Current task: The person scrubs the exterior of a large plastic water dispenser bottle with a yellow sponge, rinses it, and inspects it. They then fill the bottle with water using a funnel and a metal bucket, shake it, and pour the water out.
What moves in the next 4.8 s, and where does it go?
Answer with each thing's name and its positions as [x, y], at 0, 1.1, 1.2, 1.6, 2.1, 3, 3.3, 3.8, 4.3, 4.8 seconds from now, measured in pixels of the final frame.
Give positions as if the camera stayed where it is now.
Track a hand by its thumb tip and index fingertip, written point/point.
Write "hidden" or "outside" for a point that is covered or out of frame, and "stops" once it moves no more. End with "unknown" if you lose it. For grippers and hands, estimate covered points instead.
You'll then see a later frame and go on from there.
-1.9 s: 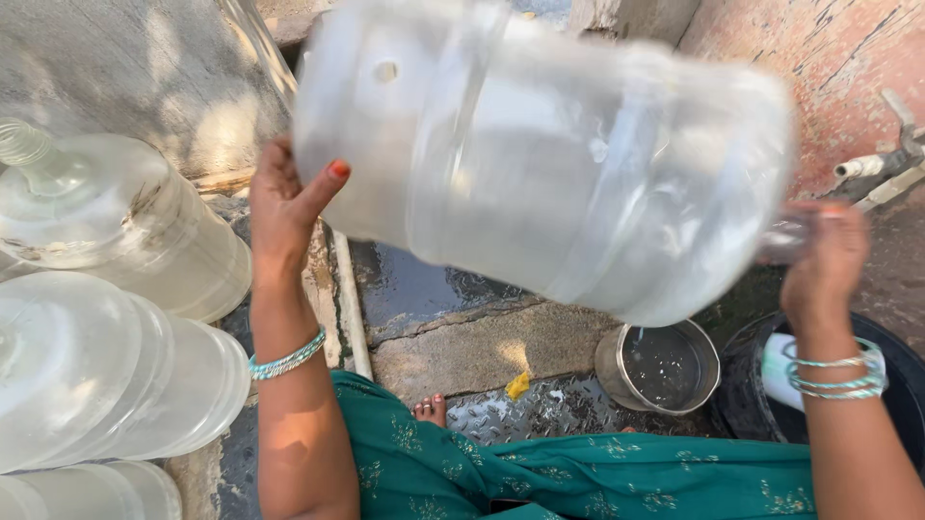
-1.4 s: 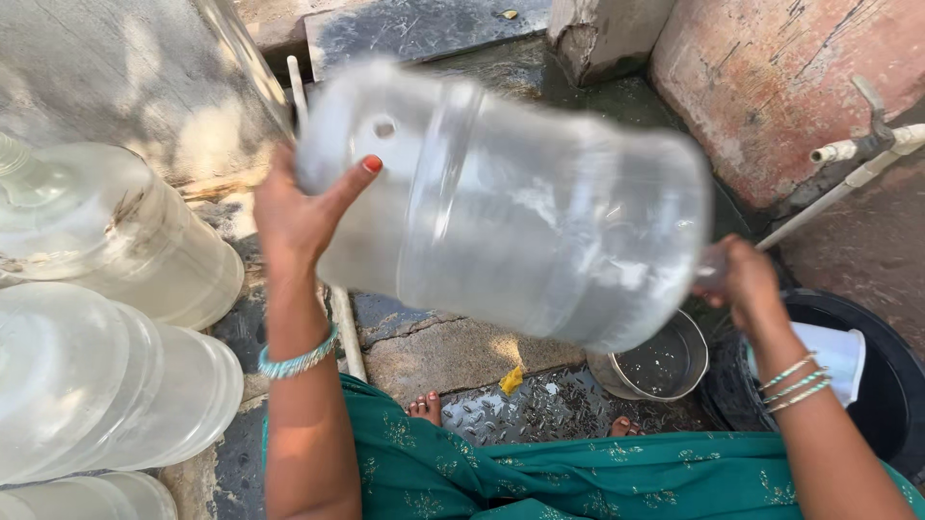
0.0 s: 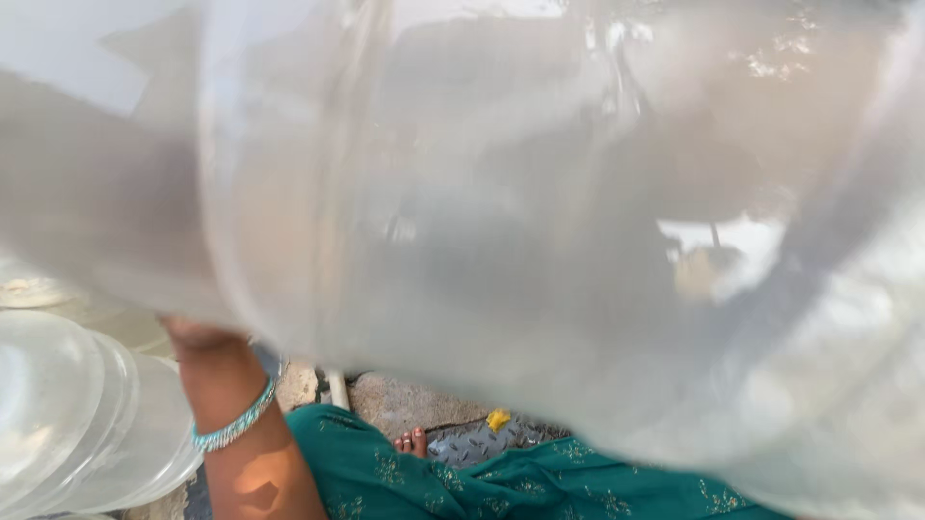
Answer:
large clear plastic water bottle: [484, 209] [570, 178] [524, 228] [515, 202] [536, 185] [534, 185] [491, 308] [490, 224] [498, 309] [486, 305]
left hand: [253, 283]/[174, 197] [373, 274]/[295, 174] [381, 239]/[333, 193] [361, 220]/[315, 178] [386, 266]/[294, 186] [376, 291]/[308, 207] [387, 250]/[333, 264] [346, 376]/[293, 242] [404, 261]/[355, 264] [399, 255]/[348, 259]
right hand: [914, 254]/[851, 241] [853, 237]/[794, 254] [766, 243]/[735, 277] [786, 213]/[756, 219] [797, 235]/[767, 248] [803, 231]/[767, 243] [666, 274]/[662, 307] [877, 265]/[834, 256] [664, 299]/[655, 335] [668, 300]/[654, 329]

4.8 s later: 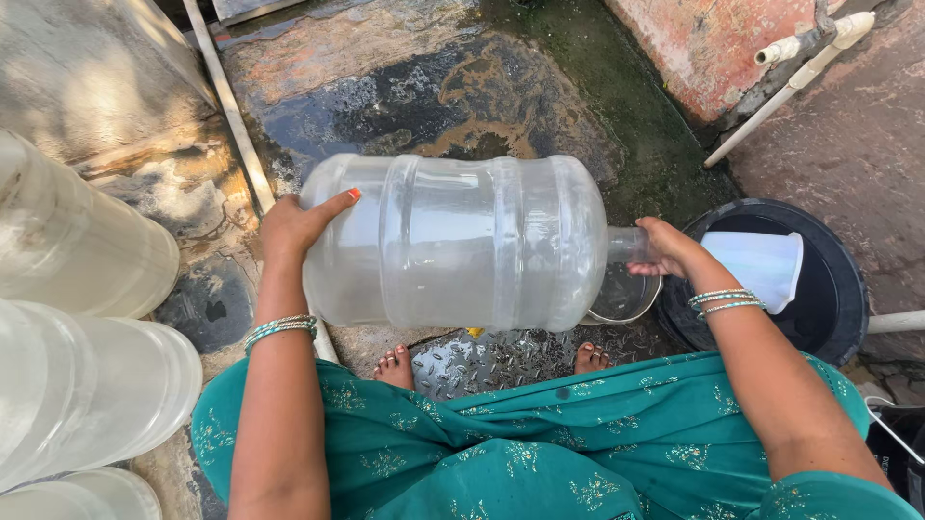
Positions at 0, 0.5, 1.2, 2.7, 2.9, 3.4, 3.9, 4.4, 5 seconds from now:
large clear plastic water bottle: [457, 243] [488, 160] [470, 11] [478, 218] [476, 36] [482, 143] [499, 6] [471, 215] [488, 62]
left hand: [356, 198]/[304, 209] [338, 209]/[345, 202] [261, 140]/outside [356, 167]/[309, 188] [280, 147]/[178, 74] [337, 164]/[282, 133] [252, 187]/[134, 75] [348, 172]/[301, 184] [280, 237]/[185, 132]
right hand: [641, 219]/[628, 251] [731, 26]/[751, 58] [801, 107]/[763, 89] [676, 166]/[655, 202] [804, 93]/[769, 91] [715, 147]/[691, 181] [868, 83]/[818, 76] [670, 173]/[661, 216] [822, 109]/[773, 107]

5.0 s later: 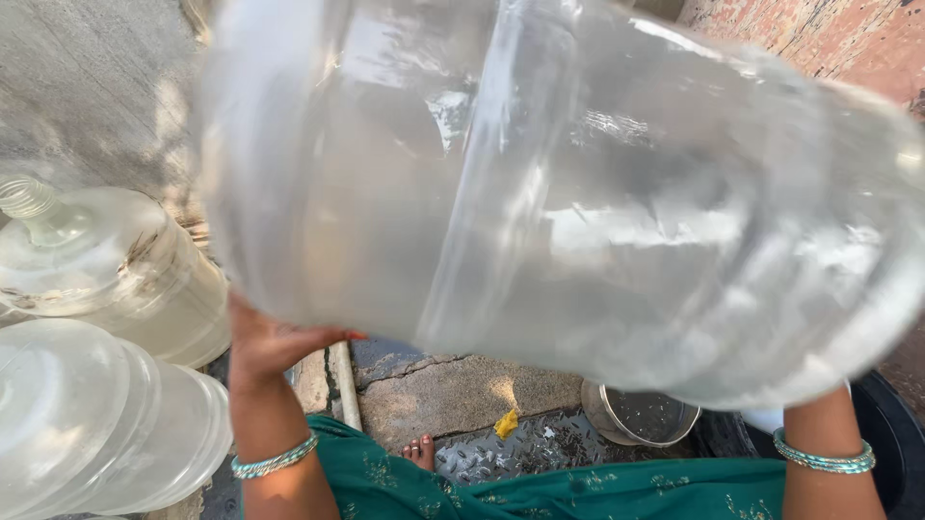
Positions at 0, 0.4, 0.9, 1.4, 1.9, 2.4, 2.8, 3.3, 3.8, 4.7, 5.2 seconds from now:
large clear plastic water bottle: [549, 195] [513, 331] [535, 207] [520, 318] [580, 197] [527, 283] [568, 198] [518, 306] [571, 197] [531, 192] [526, 318]
left hand: [364, 314]/[315, 226] [425, 274]/[377, 289] [353, 327]/[300, 215] [423, 258]/[373, 268] [385, 321]/[327, 217] [414, 251]/[376, 259] [374, 322]/[329, 235] [423, 259]/[370, 256] [378, 327]/[337, 233] [367, 311]/[317, 193] [439, 261]/[392, 271]
right hand: [855, 264]/[807, 255] [699, 296]/[688, 331] [838, 254]/[800, 239] [707, 290]/[701, 331] [847, 253]/[813, 247] [746, 258]/[728, 290] [861, 263]/[825, 246] [708, 287]/[695, 321] [843, 257]/[794, 260] [872, 275]/[830, 259] [716, 297]/[701, 318]

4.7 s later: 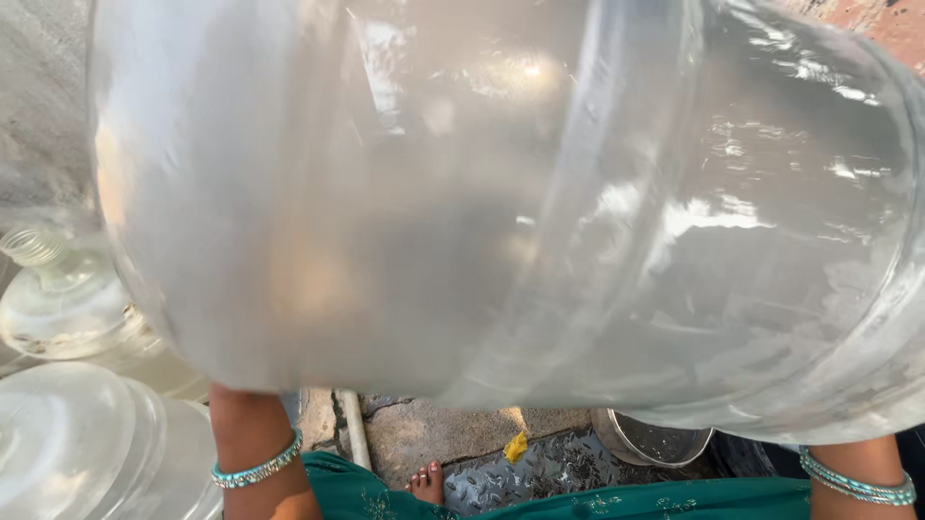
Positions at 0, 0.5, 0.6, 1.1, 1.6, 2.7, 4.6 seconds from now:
large clear plastic water bottle: [513, 209] [522, 330] [525, 290] [537, 213] [491, 341] [524, 223] [555, 217]
left hand: [350, 342]/[295, 225] [430, 278]/[385, 291] [408, 268]/[368, 258] [366, 302]/[333, 227] [402, 299]/[355, 307] [332, 302]/[314, 252] [351, 305]/[323, 243]
right hand: [862, 275]/[820, 259] [711, 300]/[698, 322] [759, 269]/[740, 295] [859, 272]/[809, 279] [684, 339]/[673, 373] unknown

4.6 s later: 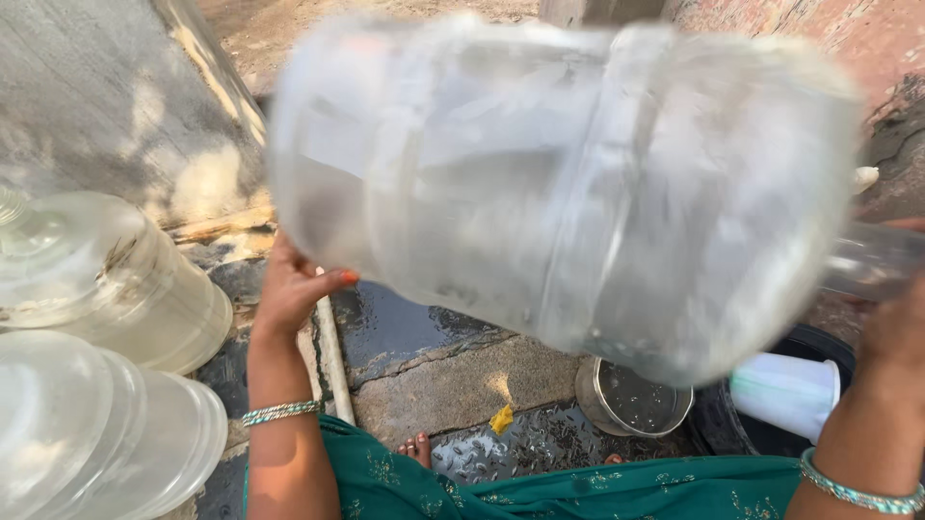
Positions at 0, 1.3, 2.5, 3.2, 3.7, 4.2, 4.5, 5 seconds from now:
large clear plastic water bottle: [564, 191] [508, 313] [524, 94] [641, 55] [764, 97] [760, 152] [732, 205] [737, 177]
left hand: [357, 276]/[328, 215] [418, 245]/[363, 262] [371, 88]/outside unknown
right hand: [917, 215]/[866, 247] [694, 300]/[676, 328] [717, 248]/[686, 225] [552, 209]/[536, 193] [610, 237]/[593, 218] [703, 289]/[681, 271] [678, 326]/[662, 312] [671, 318]/[645, 305]

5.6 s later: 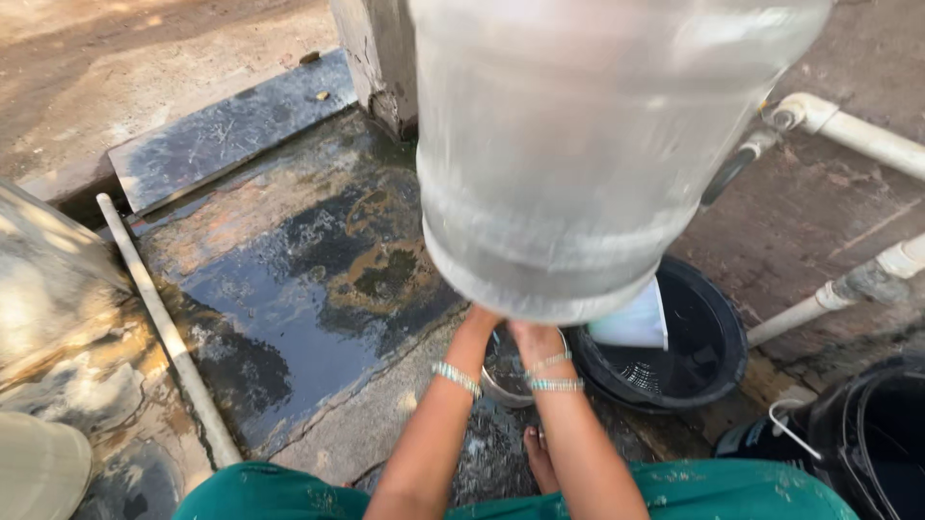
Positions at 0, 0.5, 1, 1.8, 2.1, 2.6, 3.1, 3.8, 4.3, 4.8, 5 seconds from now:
large clear plastic water bottle: [585, 144] [630, 142] [583, 150] [551, 173] [550, 170] [566, 156] [578, 182] [584, 153] [609, 163] [566, 194] [470, 201]
left hand: [536, 271]/[510, 242] [579, 299]/[553, 260] [575, 304]/[552, 267] [569, 298]/[546, 260] [557, 292]/[533, 259] [557, 291]/[532, 259] [547, 301]/[524, 273] [572, 291]/[546, 259] [554, 296]/[529, 269] [549, 298]/[524, 276] [532, 299]/[506, 277]
right hand: [542, 256]/[522, 246] [568, 279]/[548, 269] [562, 290]/[545, 277] [567, 290]/[545, 276] [550, 271]/[532, 258] [545, 271]/[531, 258] [564, 301]/[553, 286] [577, 274]/[547, 260] [552, 281]/[542, 280] [564, 294]/[562, 294] [573, 303]/[575, 295]

